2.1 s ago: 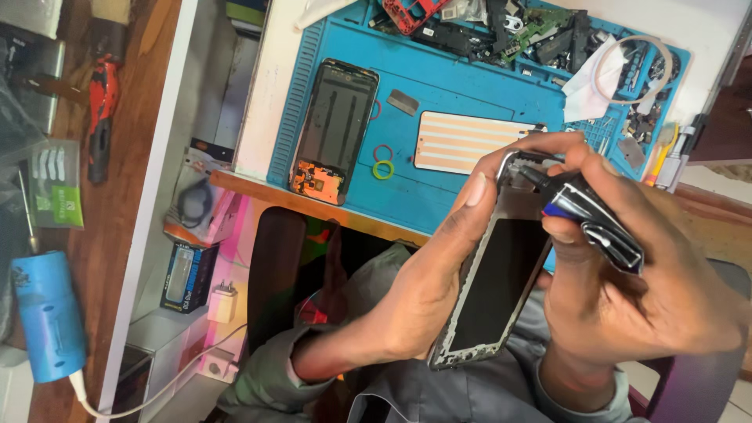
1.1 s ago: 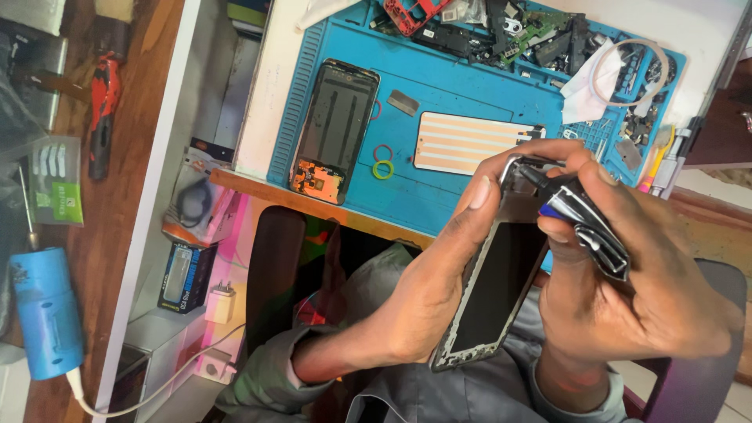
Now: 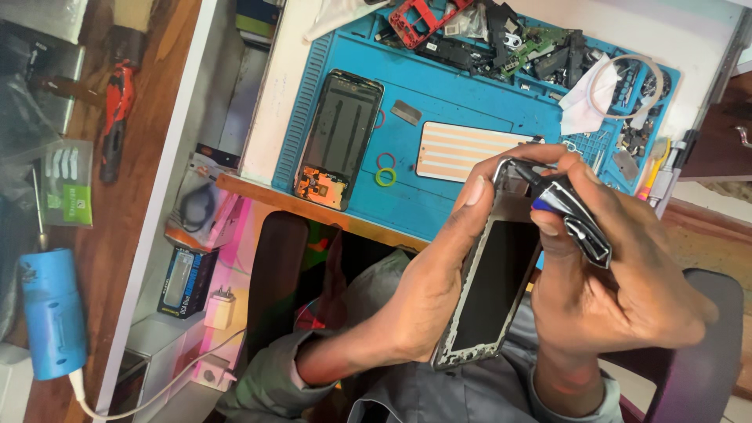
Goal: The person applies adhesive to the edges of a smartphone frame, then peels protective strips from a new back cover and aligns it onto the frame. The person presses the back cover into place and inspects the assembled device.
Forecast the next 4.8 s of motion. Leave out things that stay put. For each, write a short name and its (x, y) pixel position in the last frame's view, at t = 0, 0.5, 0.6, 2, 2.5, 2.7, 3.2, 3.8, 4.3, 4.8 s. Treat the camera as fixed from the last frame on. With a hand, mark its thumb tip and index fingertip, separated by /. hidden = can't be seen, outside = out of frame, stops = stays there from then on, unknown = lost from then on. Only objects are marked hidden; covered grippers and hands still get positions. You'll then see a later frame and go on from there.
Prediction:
black adhesive tube: (564, 210) (547, 215) (549, 214) (547, 219) (557, 214) (558, 214) (561, 213) stops
right hand: (543, 199)/(581, 172) (529, 202)/(566, 176) (529, 202)/(565, 173) (522, 207)/(562, 183) (533, 202)/(571, 179) (531, 201)/(572, 178) (537, 200)/(575, 177) (537, 200)/(580, 178) stops

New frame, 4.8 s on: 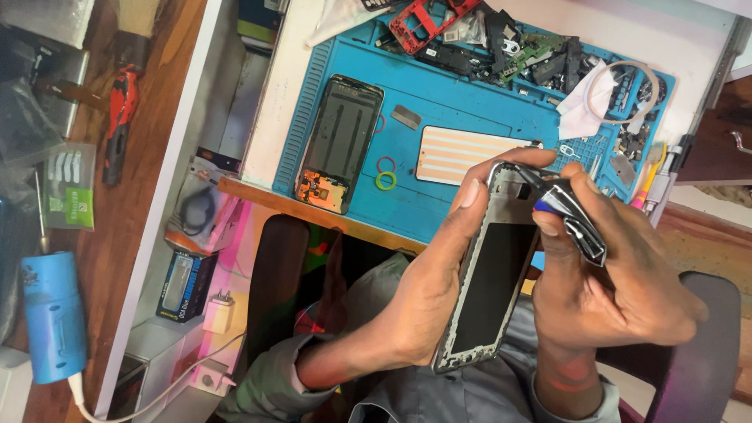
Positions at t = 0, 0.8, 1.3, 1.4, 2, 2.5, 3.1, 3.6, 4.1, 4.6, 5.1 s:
black adhesive tube: (566, 213) (570, 213) (568, 213) (571, 212) (571, 213) (577, 212) (580, 211) (582, 209) stops
left hand: (474, 181)/(541, 162) (465, 181)/(538, 158) (469, 180)/(538, 162) (470, 178)/(538, 160) (465, 177)/(535, 160) (462, 181)/(532, 156) (464, 176)/(540, 152) stops
right hand: (542, 199)/(582, 180) (548, 201)/(584, 181) (544, 200)/(583, 178) (552, 204)/(586, 181) (551, 203)/(590, 181) (554, 200)/(592, 182) (558, 201)/(594, 181) (560, 197)/(599, 176) (563, 197)/(601, 178) (562, 195)/(602, 176) (566, 191)/(602, 175)

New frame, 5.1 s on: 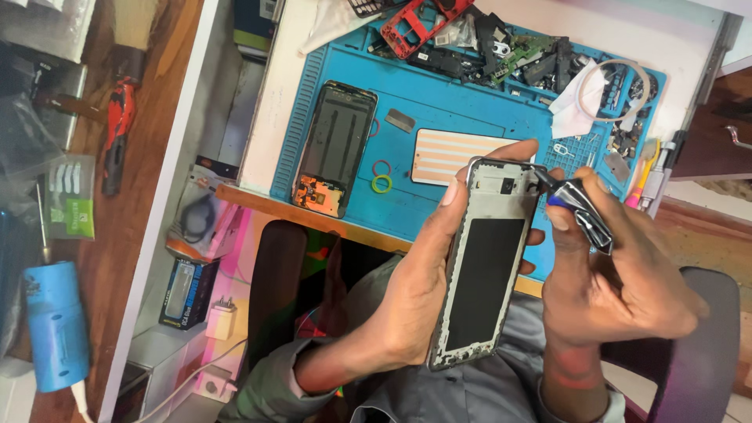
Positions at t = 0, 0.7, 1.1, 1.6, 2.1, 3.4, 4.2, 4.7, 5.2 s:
smartphone frame with black center: (486, 263) (487, 262) (487, 262) (485, 262) (481, 260) (485, 259) (490, 259) (455, 206) (416, 167)
black adhesive tube: (578, 208) (589, 208) (589, 208) (588, 207) (590, 205) (599, 213) (614, 215) (683, 171) (474, 159)
left hand: (451, 176)/(526, 152) (448, 175)/(528, 152) (448, 175)/(527, 152) (445, 175)/(524, 151) (442, 170)/(522, 147) (438, 172)/(521, 147) (438, 167)/(528, 156) (429, 160)/(386, 87) (466, 175)/(458, 152)
right hand: (556, 193)/(592, 176) (569, 195)/(603, 177) (569, 202)/(604, 178) (567, 201)/(602, 178) (567, 202)/(606, 180) (583, 201)/(613, 189) (596, 205)/(619, 188) (702, 196)/(682, 168) (515, 186)/(497, 160)

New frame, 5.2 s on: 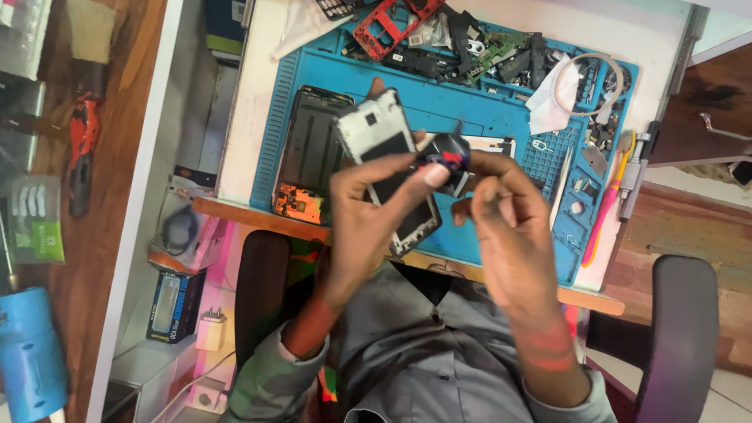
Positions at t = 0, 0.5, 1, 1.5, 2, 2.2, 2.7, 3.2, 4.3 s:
smartphone frame with black center: (387, 168) (375, 172) (403, 179) (403, 178) (403, 178) (404, 179) (405, 186) (358, 203) (377, 209)
black adhesive tube: (443, 157) (414, 151) (460, 190) (457, 191) (457, 191) (456, 193) (456, 193) (559, 195) (581, 194)
small black tube cap: (531, 177) (530, 169) (528, 160) (529, 162) (529, 163) (527, 161) (503, 151) (565, 153) hidden
striped phone back cover: (486, 149) (486, 149) (486, 149) (486, 149) (486, 149) (486, 149) (486, 149) (486, 149) (465, 171)
left hand: (437, 174)/(428, 150) (410, 164)/(413, 156) (458, 206)/(445, 191) (456, 208)/(447, 189) (457, 210)/(449, 185) (457, 208)/(450, 187) (456, 206)/(452, 183) (390, 168)/(361, 102) (356, 143)/(351, 116)
right hand: (484, 184)/(467, 157) (537, 187)/(544, 164) (538, 162)/(535, 150) (542, 162)/(541, 148) (542, 164)/(542, 147) (540, 165)/(541, 142) (475, 214)/(513, 126) (567, 196)/(592, 137) (465, 181)/(494, 145)

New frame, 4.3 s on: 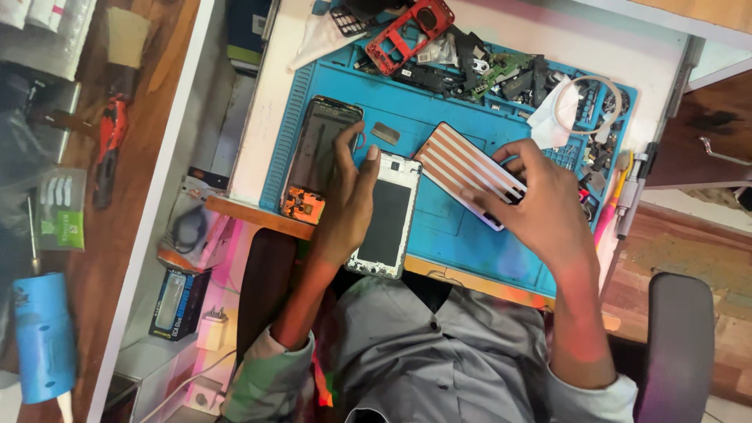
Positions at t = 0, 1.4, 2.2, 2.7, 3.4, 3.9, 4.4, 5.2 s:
striped phone back cover: (472, 176) (461, 199) (489, 236) (493, 247) (488, 252) (485, 257) (479, 255) (465, 248)
left hand: (368, 151)/(363, 127) (440, 194)/(439, 142) (474, 234)/(487, 185) (498, 228)/(495, 189) (482, 247)/(496, 199) (484, 246)/(496, 200) (469, 242)/(492, 197) (464, 228)/(477, 191)
right hand: (470, 191)/(499, 158) (496, 226)/(483, 202) (527, 204)/(541, 192) (517, 206)/(541, 193) (523, 218)/(536, 203) (521, 219)/(533, 207) (517, 213)/(525, 201) (518, 211)/(522, 201)

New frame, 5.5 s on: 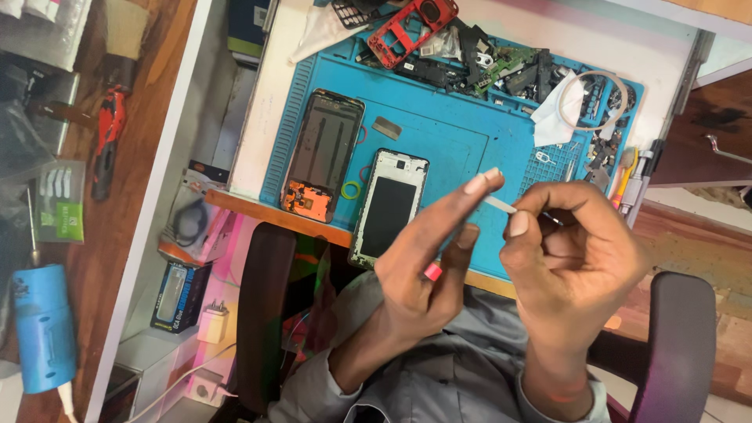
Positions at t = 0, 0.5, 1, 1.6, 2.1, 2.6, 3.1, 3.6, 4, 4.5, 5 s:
striped phone back cover: (454, 233) (390, 184) (438, 216) (469, 261) (471, 272) (472, 273) (469, 272) (473, 262) (465, 258) (413, 194) (412, 194)
white protective strip: (501, 206) (654, 270) hidden hidden hidden hidden hidden hidden hidden hidden hidden
white protective strip: hidden hidden hidden hidden hidden hidden hidden hidden (505, 235) (539, 238) (712, 224)
left hand: (468, 222)/(470, 182) (354, 155)/(357, 116) (440, 202)/(444, 154) (479, 240)/(487, 195) (498, 242)/(499, 206) (502, 247)/(503, 207) (499, 256)/(496, 207) (493, 250)/(492, 203) (473, 245)/(482, 205) (386, 165)/(387, 116) (390, 169)/(381, 118)
right hand: (519, 211)/(526, 210) (670, 274)/(673, 261) (735, 231)/(747, 225) (510, 240)/(523, 224) (512, 242)/(522, 228) (515, 238)/(523, 230) (509, 241)/(511, 238) (513, 237)/(516, 231) (515, 241)/(535, 239) (612, 272)/(613, 262) (698, 255)/(705, 247)

